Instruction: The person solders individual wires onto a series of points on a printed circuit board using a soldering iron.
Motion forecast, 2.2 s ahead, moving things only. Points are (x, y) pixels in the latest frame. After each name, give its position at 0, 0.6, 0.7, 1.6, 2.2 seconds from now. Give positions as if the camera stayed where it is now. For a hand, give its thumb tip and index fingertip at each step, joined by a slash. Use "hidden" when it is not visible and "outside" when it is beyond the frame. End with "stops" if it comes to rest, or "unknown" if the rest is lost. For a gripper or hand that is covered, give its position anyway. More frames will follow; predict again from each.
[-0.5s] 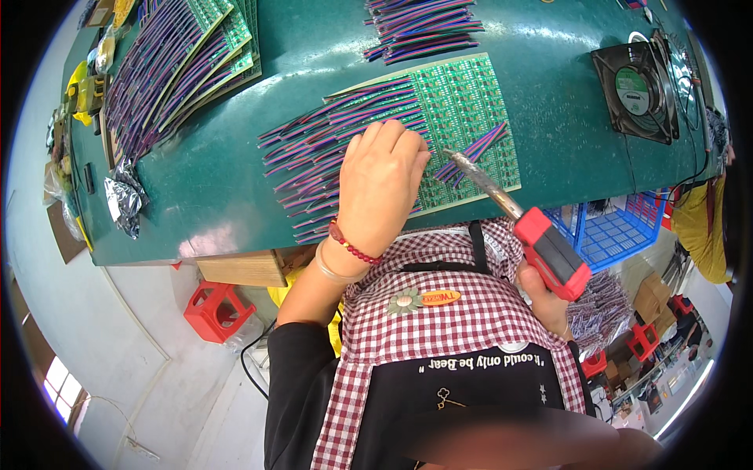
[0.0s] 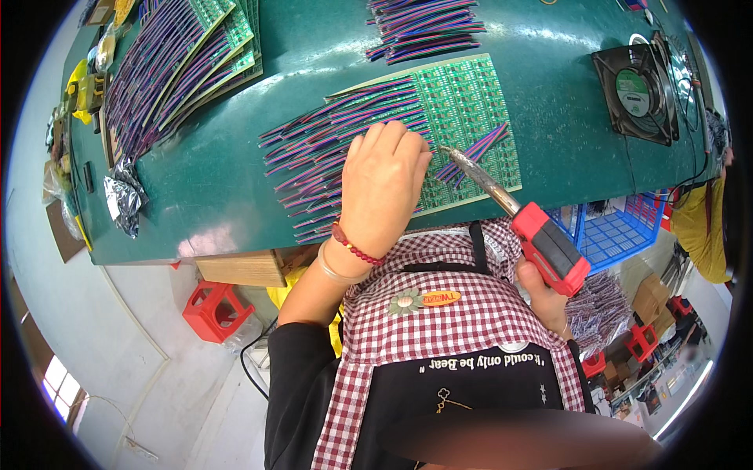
red and black soldering gun: (533, 230) (543, 227) (545, 226) (608, 226) (599, 203)
left hand: (424, 155)/(418, 153) (423, 154)/(418, 152) (422, 153)/(418, 152) (472, 152)/(466, 137) (485, 127)/(475, 118)
right hand: (513, 267)/(518, 252) (523, 264)/(527, 238) (524, 263)/(530, 234) (584, 252)/(584, 221) (580, 230)/(579, 207)

